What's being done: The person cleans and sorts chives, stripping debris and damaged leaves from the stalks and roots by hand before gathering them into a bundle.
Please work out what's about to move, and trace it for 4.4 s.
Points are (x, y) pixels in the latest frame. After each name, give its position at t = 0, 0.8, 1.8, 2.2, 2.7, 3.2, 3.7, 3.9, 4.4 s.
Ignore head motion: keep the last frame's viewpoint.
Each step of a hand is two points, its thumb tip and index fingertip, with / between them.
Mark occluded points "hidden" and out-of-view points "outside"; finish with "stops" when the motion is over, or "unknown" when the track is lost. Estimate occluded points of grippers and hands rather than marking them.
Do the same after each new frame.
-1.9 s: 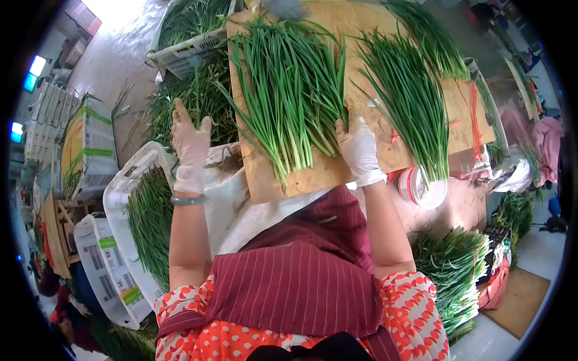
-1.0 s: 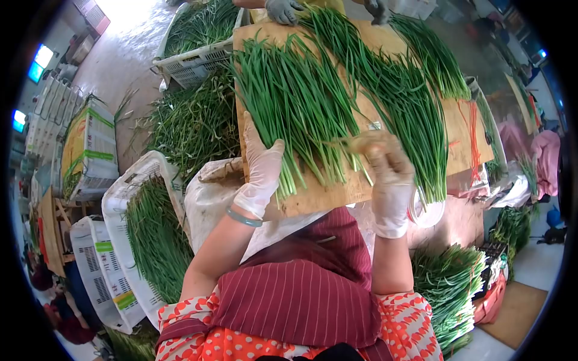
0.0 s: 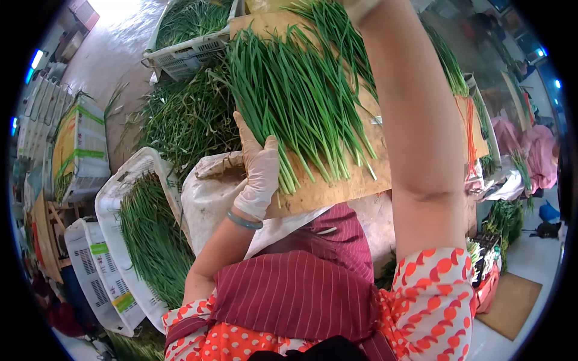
bunch of cleaned chives with pale stems: (296, 104) (251, 111) (289, 121) (292, 121) (283, 122) (274, 118) (203, 104) (203, 121) (244, 94)
left hand: (268, 138)/(235, 113) (251, 130)/(233, 113) (280, 144)/(274, 127) (273, 148)/(268, 130) (256, 153)/(257, 138) (255, 141)/(258, 137) (212, 128)/(221, 123) (198, 127)/(211, 123) (254, 135)/(254, 125)
right hand: outside (258, 136)/(269, 117) (346, 159)/(352, 140) (355, 195)/(362, 190) (402, 158)/(407, 157) (297, 136)/(329, 118) (217, 138)/(228, 117) (201, 132)/(209, 115) (264, 138)/(282, 109)

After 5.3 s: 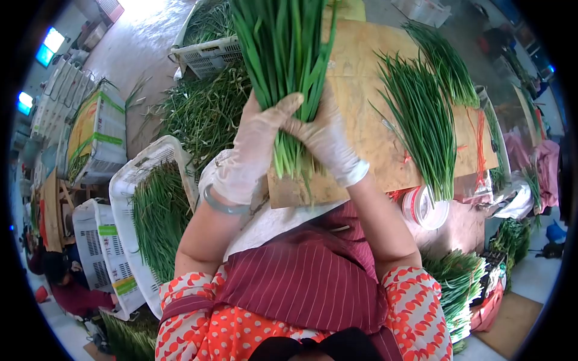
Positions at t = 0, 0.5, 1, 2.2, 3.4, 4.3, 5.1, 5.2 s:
bunch of cleaned chives with pale stems: (287, 72) (315, 64) (336, 72) (315, 90) (281, 113) (164, 133) (165, 150) (165, 150)
left hand: (298, 97)/(291, 78) (322, 116)/(317, 94) (342, 85)/(349, 85) (253, 145)/(258, 134) (306, 186)/(305, 163) (207, 222)/(206, 204) (200, 242)/(200, 225) (200, 242)/(199, 225)
right hand: (274, 117)/(305, 73) (297, 123)/(311, 89) (327, 106)/(342, 77) (331, 149)/(332, 126) (290, 145)/(290, 139) (254, 47)/(254, 43) (173, 75)/(163, 72) (175, 79)/(162, 76)

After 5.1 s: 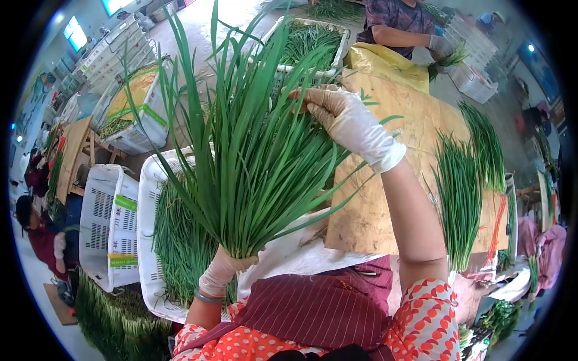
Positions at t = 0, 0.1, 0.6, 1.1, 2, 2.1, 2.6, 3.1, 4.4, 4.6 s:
bunch of cleaned chives with pale stems: (248, 162) (248, 163) (249, 169) (249, 163) (254, 136) (291, 136) (349, 162) (347, 60) (456, 205) (458, 203)
left hand: (257, 260)/(260, 244) (256, 261)/(259, 244) (253, 259)/(257, 242) (251, 254)/(253, 238) (276, 171)/(283, 164) (325, 185)/(331, 181) (382, 225)/(387, 226) (417, 171)/(408, 140) (480, 221)/(471, 226) (470, 226)/(459, 228)
right hand: (309, 105)/(296, 96) (308, 110)/(293, 99) (318, 103)/(312, 94) (277, 160)/(259, 155) (325, 161)/(334, 145) (330, 163)/(337, 157) (364, 212)/(374, 179) (387, 180)/(424, 145) (475, 243)/(480, 228) (479, 242)/(488, 228)

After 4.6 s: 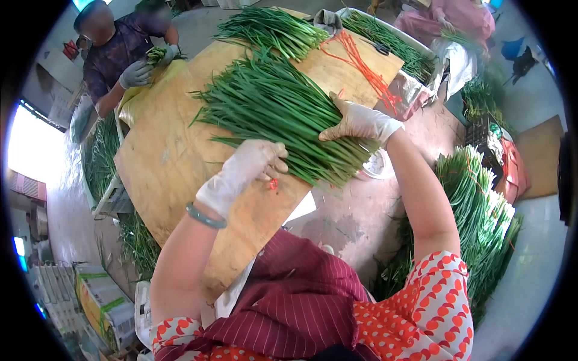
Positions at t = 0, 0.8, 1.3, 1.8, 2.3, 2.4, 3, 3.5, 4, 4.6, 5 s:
bunch of cleaned chives with pale stems: (284, 113) (277, 121) (219, 113) stops
left hand: (284, 145)/(286, 153) (291, 162)/(294, 161) (265, 174)/(269, 166) (241, 201)/(246, 185) (283, 179)/(284, 156) (284, 180)/(286, 155) (254, 196)/(254, 172) (170, 337)/(162, 331) (203, 347)/(194, 345) outside (183, 349)/(179, 359)
right hand: (321, 139)/(329, 99) (285, 106)/(306, 88) (265, 182)/(269, 172) (203, 130)/(199, 126) (202, 102)/(203, 96) (190, 99)/(195, 95) (33, 161)/(34, 161) (164, 113)/(166, 111) (162, 157)/(155, 149) (161, 303)/(157, 302) (191, 336)/(187, 336)

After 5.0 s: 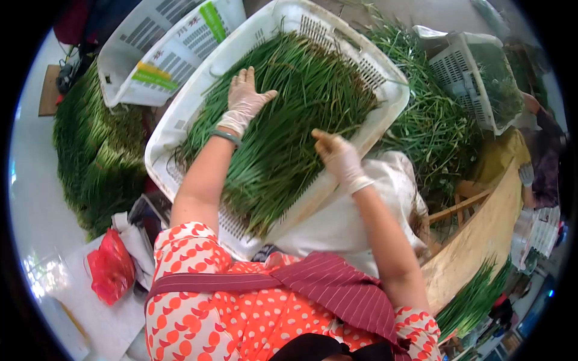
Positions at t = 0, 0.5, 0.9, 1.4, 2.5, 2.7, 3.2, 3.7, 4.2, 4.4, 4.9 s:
bunch of chives with muddy root ends: hidden (290, 80) (288, 80) (316, 86) (324, 90) (316, 102) (376, 134) (481, 175) (474, 231) (467, 236) (469, 237)
left hand: (275, 93)/(248, 67) (285, 65)/(261, 43) (281, 65)/(266, 49) (313, 112)/(306, 83) (344, 112)/(333, 77) (350, 119)/(333, 74) (265, 164)/(255, 127) (270, 154)/(262, 120) (452, 296)/(480, 296) (441, 298)/(465, 297) (448, 300)/(461, 300)
right hand: (319, 146)/(317, 134) (321, 140)/(318, 121) (318, 137)/(315, 121) (354, 82)/(348, 83) (327, 83)/(337, 62) (343, 87)/(351, 71) (476, 131)/(470, 113) (514, 269)/(518, 258) (464, 303)/(467, 286) (445, 315)/(450, 301) (509, 214)/(511, 203)

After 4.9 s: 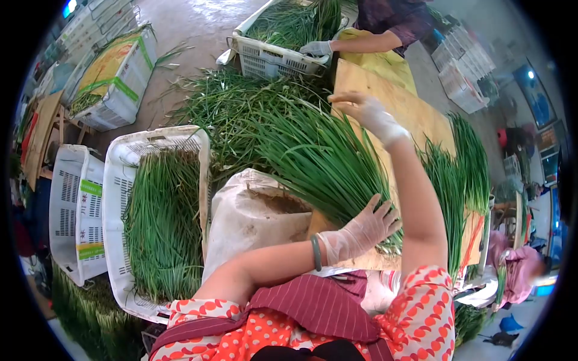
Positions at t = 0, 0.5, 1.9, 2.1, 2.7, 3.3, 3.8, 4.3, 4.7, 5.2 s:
bunch of chives with muddy root ends: (330, 171) (328, 169) (324, 171) (328, 172) (337, 178) (349, 190) (363, 151) (441, 180) (410, 160) (424, 163)
left hand: (379, 236)/(397, 220) (383, 229)/(403, 214) (379, 231)/(399, 218) (383, 232)/(405, 217) (382, 233)/(403, 220) (340, 224)/(339, 216) (388, 169)/(384, 155) (462, 193)/(462, 166) (465, 129)/(455, 108) (465, 131)/(459, 133)
right hand: (339, 109)/(337, 99) (321, 48)/(318, 49) (321, 51)/(326, 52) (349, 5)/(347, 9) (395, 94)/(393, 90) (372, 171)/(370, 175) (356, 187)/(374, 144) (434, 191)/(447, 151) (399, 157)/(427, 108) (424, 192)/(432, 114)

